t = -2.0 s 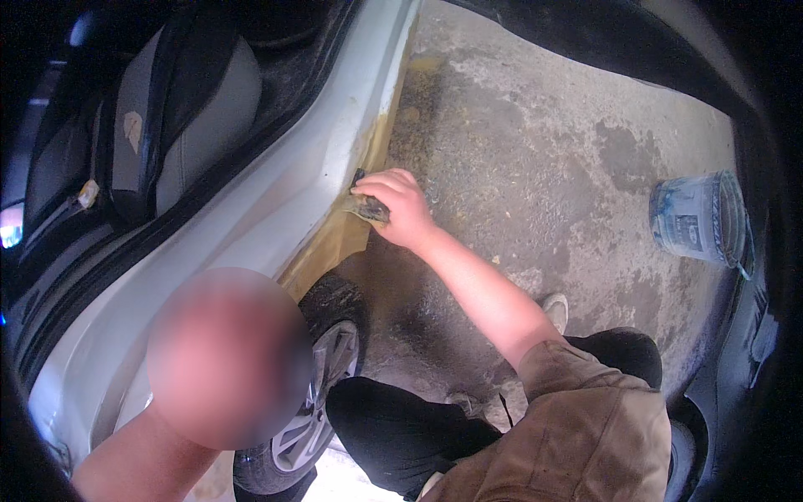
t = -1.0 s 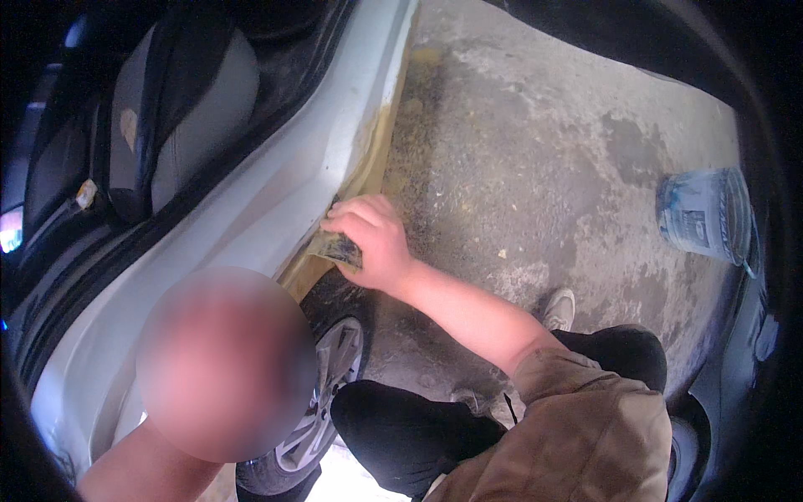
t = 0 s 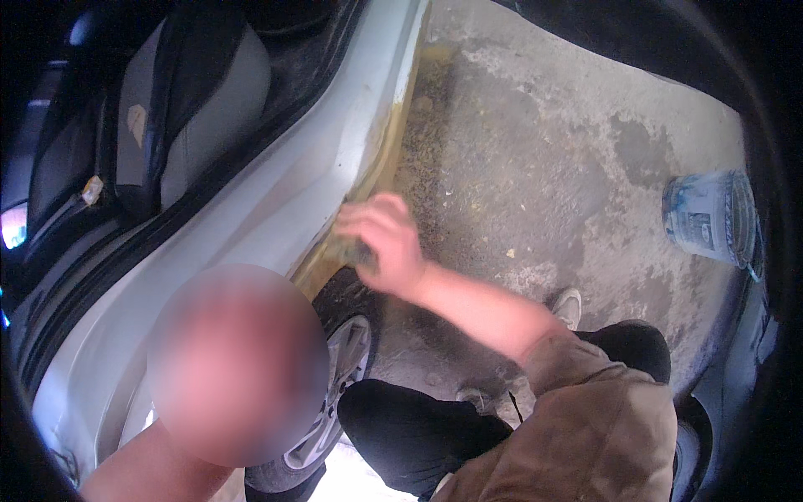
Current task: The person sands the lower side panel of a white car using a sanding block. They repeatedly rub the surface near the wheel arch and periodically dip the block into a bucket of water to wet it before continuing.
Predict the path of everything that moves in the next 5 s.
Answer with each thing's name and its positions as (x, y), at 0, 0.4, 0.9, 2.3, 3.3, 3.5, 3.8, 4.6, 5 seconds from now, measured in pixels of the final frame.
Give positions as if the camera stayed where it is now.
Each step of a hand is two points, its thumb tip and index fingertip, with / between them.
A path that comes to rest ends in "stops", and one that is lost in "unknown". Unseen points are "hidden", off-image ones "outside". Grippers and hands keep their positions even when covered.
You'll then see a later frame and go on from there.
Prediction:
sanding block wrapped in sandpaper: (353, 246) (349, 262) (378, 187) (400, 180) (403, 139) (394, 197) (390, 198) (404, 140) (391, 192)
left hand: (284, 370)/(282, 339) (286, 364)/(287, 332) (286, 354)/(292, 324) (290, 326)/(282, 324) (297, 330)/(282, 335) (294, 327)/(282, 333) (297, 325)/(282, 328) (317, 331)/(282, 321) (315, 330)/(281, 328)
right hand: (360, 238)/(345, 226) (351, 238)/(344, 223) (369, 196)/(372, 184) (400, 170)/(386, 157) (401, 155)/(388, 135) (400, 193)/(376, 172) (400, 198)/(375, 175) (395, 169)/(381, 150) (400, 199)/(376, 181)

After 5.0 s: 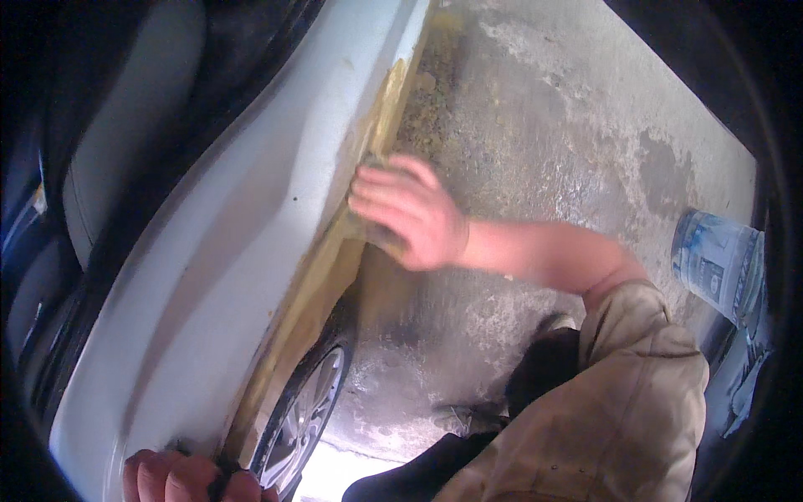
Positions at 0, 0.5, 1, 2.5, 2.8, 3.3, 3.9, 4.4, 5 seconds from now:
sanding block wrapped in sandpaper: (374, 216) (400, 117) (356, 254) (369, 228) (361, 236) (351, 264) (383, 177) (395, 137) (379, 200)
dark blue sponge: (223, 479) (223, 481) (225, 479) (237, 495) (219, 483) (215, 479) (216, 477) (220, 478) (231, 483)
left hand: (281, 494)/(239, 479) (260, 486)/(239, 479) (272, 488)/(239, 476) stops
right hand: (386, 223)/(354, 202) (397, 139)/(381, 124) (372, 257)/(336, 235) (358, 242)/(337, 222) (351, 253)/(324, 230) (367, 268)/(336, 257) (392, 185)/(358, 173) (400, 142)/(378, 127) (385, 201)/(357, 185)

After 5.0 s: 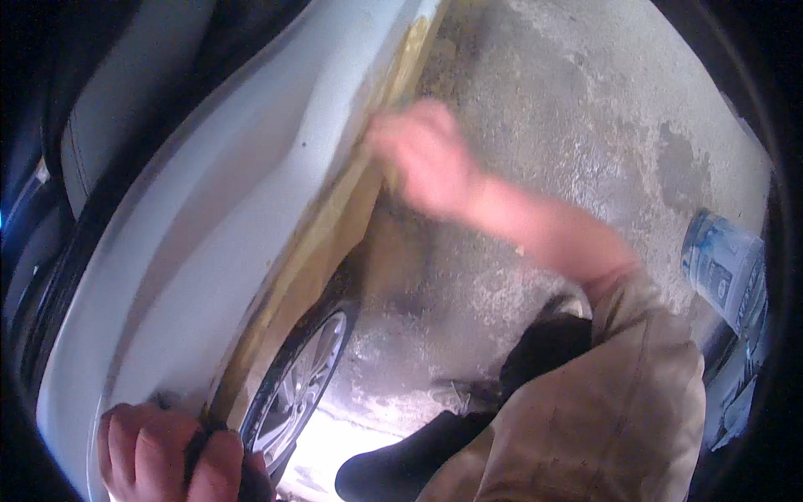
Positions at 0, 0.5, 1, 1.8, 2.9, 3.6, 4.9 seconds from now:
sanding block wrapped in sandpaper: (393, 157) (381, 184) (323, 282) (362, 227) (315, 317) (309, 328) (369, 218)
dark blue sponge: (216, 454) (232, 462) (231, 460) (258, 464) (249, 471) (234, 468) (222, 456)
left hand: (259, 461)/(225, 436) (245, 447)/(229, 426) (235, 451)/(216, 434) (239, 451)/(223, 437) (239, 448)/(229, 433) stops
right hand: (399, 159)/(370, 139) (389, 180)/(355, 160) (342, 266)/(303, 256) (345, 242)/(311, 227) (332, 303)/(288, 293) (335, 313)/(286, 295) (386, 179)/(362, 163)

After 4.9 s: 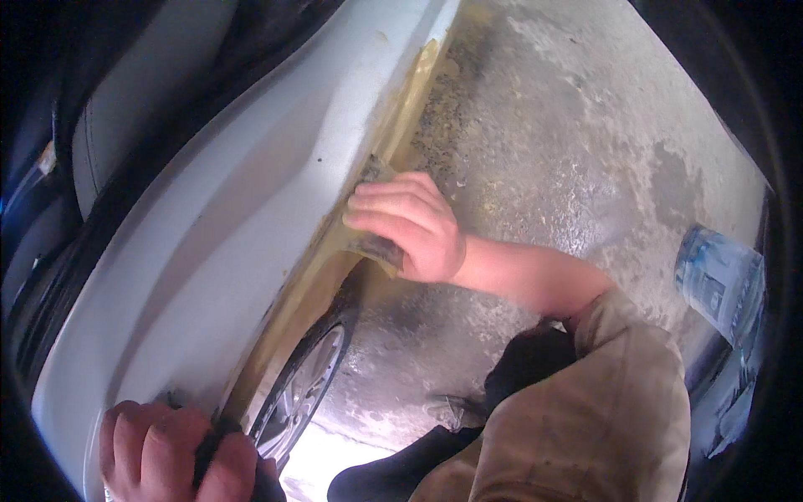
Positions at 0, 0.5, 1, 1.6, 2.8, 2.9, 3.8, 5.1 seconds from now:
sanding block wrapped in sandpaper: (375, 233) (400, 187) (353, 218) (352, 219) (377, 177) (352, 225) (335, 227) (392, 234)
dark blue sponge: (232, 462) (233, 458) (229, 461) (241, 467) (245, 465) (248, 464) (255, 463) (244, 464)
left hand: (256, 452)/(231, 442) (263, 460)/(231, 441) (251, 456)/(231, 450) (256, 448)/(232, 434) (259, 447)/(235, 431) (263, 448)/(239, 427) (248, 457)/(232, 437) (223, 470)/(225, 449)
right hand: (392, 195)/(371, 179) (383, 194)/(375, 179) (361, 206)/(334, 198) (346, 225)/(339, 214) (348, 204)/(344, 185) (342, 234)/(331, 222) (311, 257)/(314, 232) (373, 262)/(404, 226)

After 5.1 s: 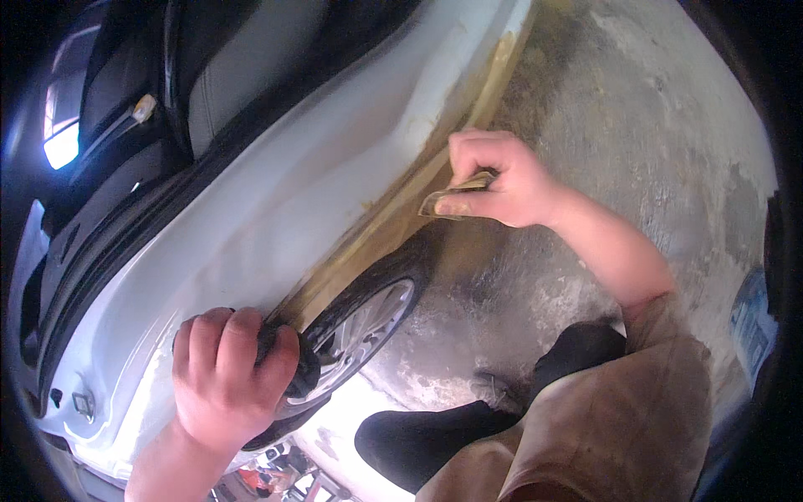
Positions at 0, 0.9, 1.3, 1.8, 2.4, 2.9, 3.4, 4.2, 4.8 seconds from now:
sanding block wrapped in sandpaper: (458, 193) (606, 109) (676, 192) (587, 12) (543, 120) (541, 143) (531, 150) (514, 103) (507, 102)
dark blue sponge: (289, 358) (455, 124) (515, 37) (496, 72) (507, 222) (526, 226) (509, 213) (505, 200) (489, 189)
left hand: (268, 361)/(277, 339) (487, 128)/(483, 111) (542, 38)/(541, 32) (530, 70)/(526, 62) (506, 236)/(509, 211) (523, 239)/(526, 215) (514, 224)/(509, 200) (524, 217)/(522, 192) (546, 195)/(537, 173)
right hand: (438, 213)/(470, 189) (586, 116)/(602, 116) (652, 178)/(666, 187) outside (511, 100)/(504, 48) (521, 124)/(497, 68) (515, 128)/(498, 71) (505, 72)/(507, 72) (500, 66)/(505, 76)

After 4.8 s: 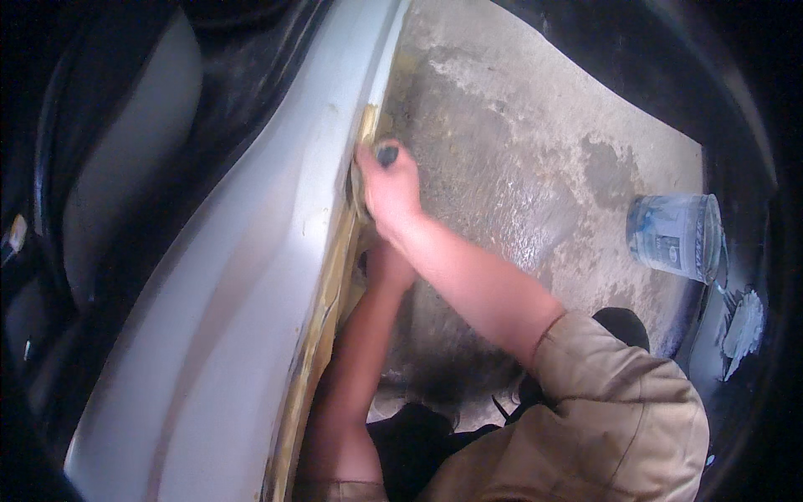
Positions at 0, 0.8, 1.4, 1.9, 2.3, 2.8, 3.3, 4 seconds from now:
sanding block wrapped in sandpaper: (373, 173) (382, 143) (380, 155) (371, 185) (369, 181) (384, 143) (494, 235) (591, 245)
dark blue sponge: (369, 262) (398, 256) (398, 256) (392, 261) (392, 253) (392, 255) (415, 243) hidden
left hand: (425, 247)/(409, 231) (397, 262)/(388, 249) (393, 263)/(385, 247) (400, 251)/(388, 235) (397, 249)/(387, 235) (395, 261)/(385, 249) (432, 232)/(410, 224) (465, 222)/(466, 221)
right hand: (361, 140)/(366, 148) (368, 124)/(372, 130) (369, 128)/(374, 134) (358, 146)/(364, 155) (354, 149)/(361, 153) (365, 122)/(370, 128) (472, 215)/(473, 219) (593, 240)/(581, 197)

